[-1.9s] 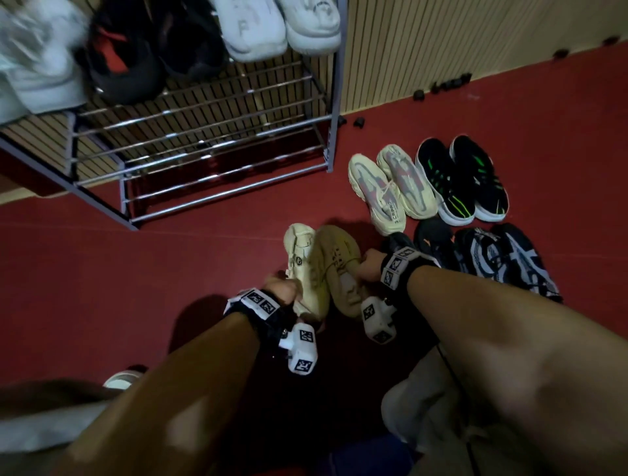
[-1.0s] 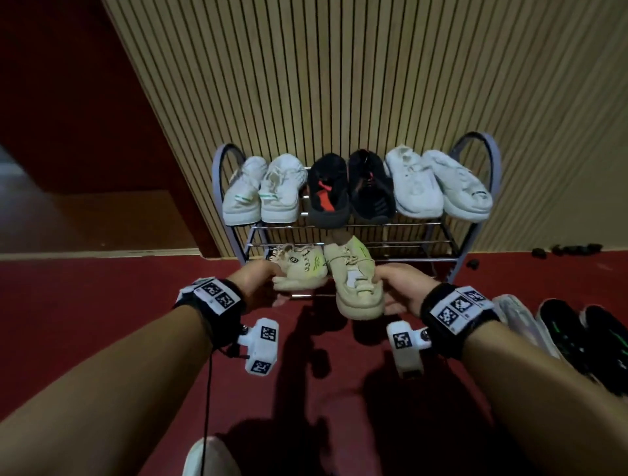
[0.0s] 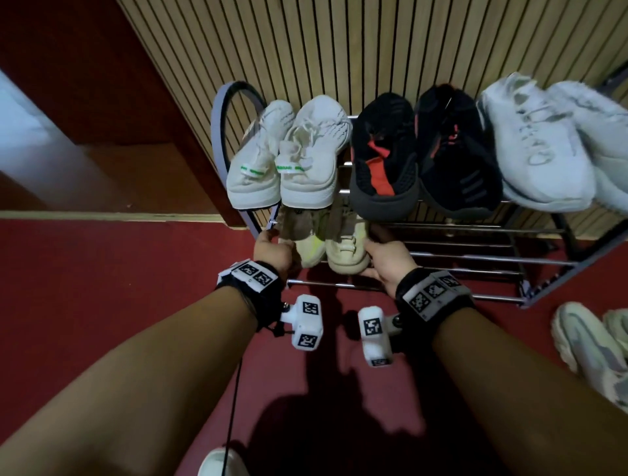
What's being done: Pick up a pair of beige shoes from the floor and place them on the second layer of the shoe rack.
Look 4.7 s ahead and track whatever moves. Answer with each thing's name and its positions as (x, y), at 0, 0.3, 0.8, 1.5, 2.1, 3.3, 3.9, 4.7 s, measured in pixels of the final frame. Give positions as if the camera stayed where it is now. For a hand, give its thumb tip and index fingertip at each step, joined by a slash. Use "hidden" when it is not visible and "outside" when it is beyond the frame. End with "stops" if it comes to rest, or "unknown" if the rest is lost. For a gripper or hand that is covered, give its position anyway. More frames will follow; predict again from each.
beige sneaker with lime marks: (304, 236) (302, 237) (290, 231) stops
beige sneaker with heel loop: (346, 240) (347, 241) (332, 237) (329, 238) (332, 234) stops
beige sneaker with gray stripes: (591, 351) (591, 351) (591, 351) (591, 351) (591, 351) (591, 351) (611, 373) (587, 371)
beige sneaker with gray stripes: (618, 329) (618, 329) (618, 329) (618, 329) (618, 329) (618, 329) outside outside
left hand: (289, 245)/(285, 237) (299, 262)/(302, 262) (285, 252)/(288, 250) (291, 261)/(292, 260) (313, 280)/(317, 282) outside outside (617, 394)/(603, 381)
right hand: (359, 238)/(354, 234) (353, 244)/(356, 243) (341, 245)/(346, 227) (336, 245)/(343, 236) (382, 273)/(384, 251) outside outside outside

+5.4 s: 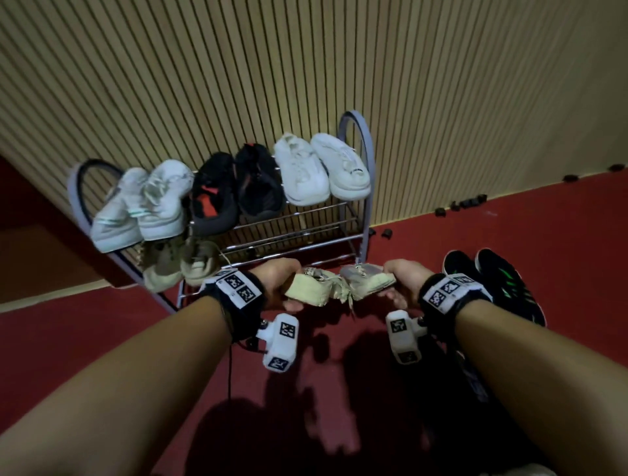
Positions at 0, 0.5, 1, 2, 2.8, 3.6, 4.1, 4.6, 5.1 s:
beige sneaker with gray stripes: (316, 286) (250, 276) (231, 270) (246, 257) (242, 256) (240, 253) (239, 252) (238, 247) (238, 247)
beige sneaker with gray stripes: (367, 281) (327, 255) (315, 245) (286, 252) (281, 252) (274, 247) (275, 246) stops
left hand: (300, 281)/(305, 283) (217, 273)/(232, 278) (212, 286)/(220, 276) (238, 261)/(232, 255) (239, 261)/(244, 265) (234, 251)/(243, 255) (235, 248)/(246, 263) (294, 261)/(299, 264) (435, 283)/(440, 284)
right hand: (386, 277)/(382, 290) (347, 250)/(339, 256) (328, 260)/(321, 252) (291, 259)/(291, 242) (289, 264)/(298, 243) (278, 254)/(285, 244) (279, 255)/(286, 249) (316, 257)/(318, 250) (480, 269)/(481, 266)

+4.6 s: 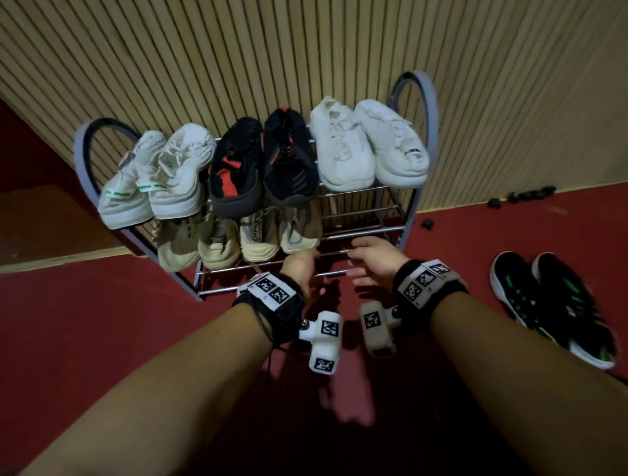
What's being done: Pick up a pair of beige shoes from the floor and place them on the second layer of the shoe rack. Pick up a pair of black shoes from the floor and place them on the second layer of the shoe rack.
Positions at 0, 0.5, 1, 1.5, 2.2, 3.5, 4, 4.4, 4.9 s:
black sneaker with green stripes: (523, 294) (523, 294) (523, 294) (526, 302) (509, 285) (318, 259) (293, 242) (315, 232) (336, 224)
black sneaker with green stripes: (574, 307) (574, 307) (574, 307) (590, 306) (584, 301) (438, 260) (402, 236) (391, 222) (379, 215)
left hand: (320, 254)/(326, 259) (490, 298)/(499, 301) (564, 350)/(545, 352) (567, 352)/(563, 349) (530, 307)/(522, 307) (286, 258)/(283, 263) (254, 271)/(278, 266) (296, 258)/(307, 244) (328, 237)/(327, 231)
right hand: (347, 251)/(349, 242) (552, 286)/(555, 283) (625, 349)/(622, 349) (609, 354)/(604, 347) (590, 323)/(589, 328) (473, 254)/(484, 279) (432, 250)/(419, 254) (408, 235)/(399, 244) (392, 223)/(383, 226)

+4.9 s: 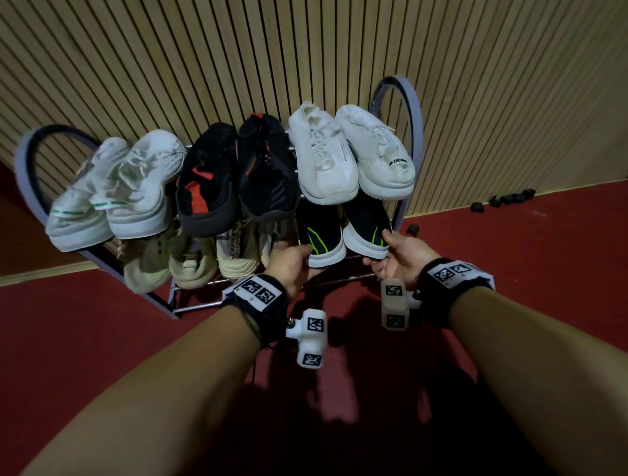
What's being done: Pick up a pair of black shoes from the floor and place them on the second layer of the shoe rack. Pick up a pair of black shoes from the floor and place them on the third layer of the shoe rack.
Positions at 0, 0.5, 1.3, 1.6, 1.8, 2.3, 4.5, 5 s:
black sneaker with orange accents: (512, 400) (512, 400) (512, 400) (512, 400) (512, 400) (512, 400) (512, 400) (495, 383)
left hand: (312, 251)/(311, 244) (327, 250)/(330, 242) (326, 253)/(323, 247) (330, 252)/(324, 243) (328, 254)/(320, 244) (327, 254)/(321, 248) (478, 442)/(470, 437) (476, 453)/(472, 435)
right hand: (379, 234)/(371, 237) (381, 228)/(375, 234) (383, 245)/(389, 244) (384, 249)/(386, 242) (383, 248)/(385, 239) (381, 244)/(381, 245) (556, 443)/(555, 430) unknown

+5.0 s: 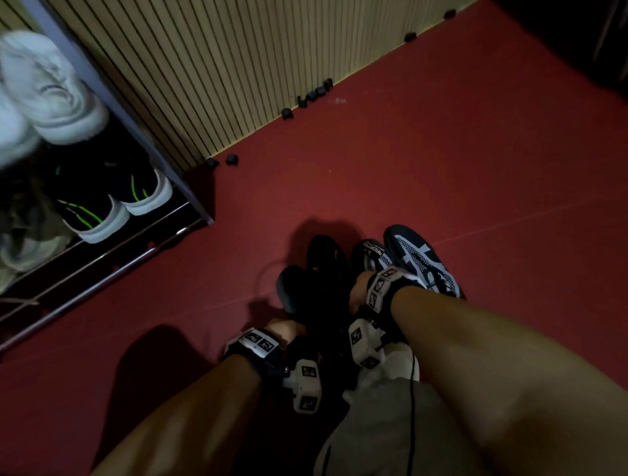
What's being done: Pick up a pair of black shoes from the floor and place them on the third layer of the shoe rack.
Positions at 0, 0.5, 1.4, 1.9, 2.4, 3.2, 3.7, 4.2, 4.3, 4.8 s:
black sneaker with orange accents: (297, 296) (224, 287) (8, 361) outside outside outside stops
black sneaker with orange accents: (300, 268) (261, 266) (63, 323) (49, 310) (57, 308) (57, 306) (51, 313) (48, 316) (47, 316) (49, 311)
left hand: (305, 329)/(301, 317) (228, 311)/(222, 314) outside/(3, 367) outside outside outside outside outside/(9, 346) (8, 345)/(25, 349) (34, 341)/(47, 345)

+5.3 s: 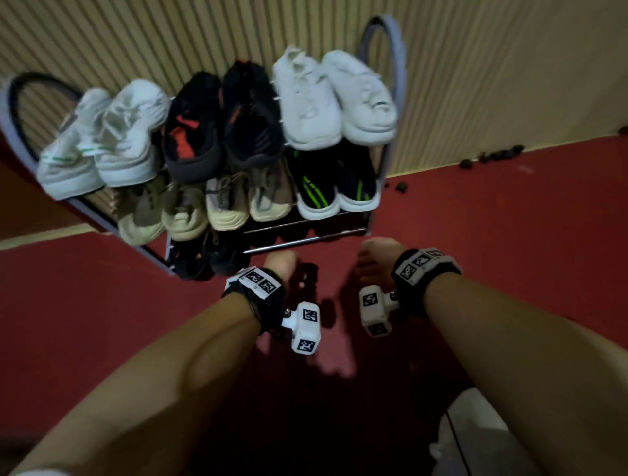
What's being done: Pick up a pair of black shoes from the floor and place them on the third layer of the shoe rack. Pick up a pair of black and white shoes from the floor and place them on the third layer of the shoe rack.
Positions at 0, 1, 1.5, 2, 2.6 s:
black and white patterned sneaker: hidden (542, 352) (550, 349) (519, 325) (412, 281)
black and white patterned sneaker: hidden (590, 355) (592, 359) (556, 338) (452, 282)
left hand: (298, 259)/(302, 259) (530, 357)/(521, 360) (551, 374)/(553, 374) (538, 357)/(510, 322) (412, 291)/(396, 273)

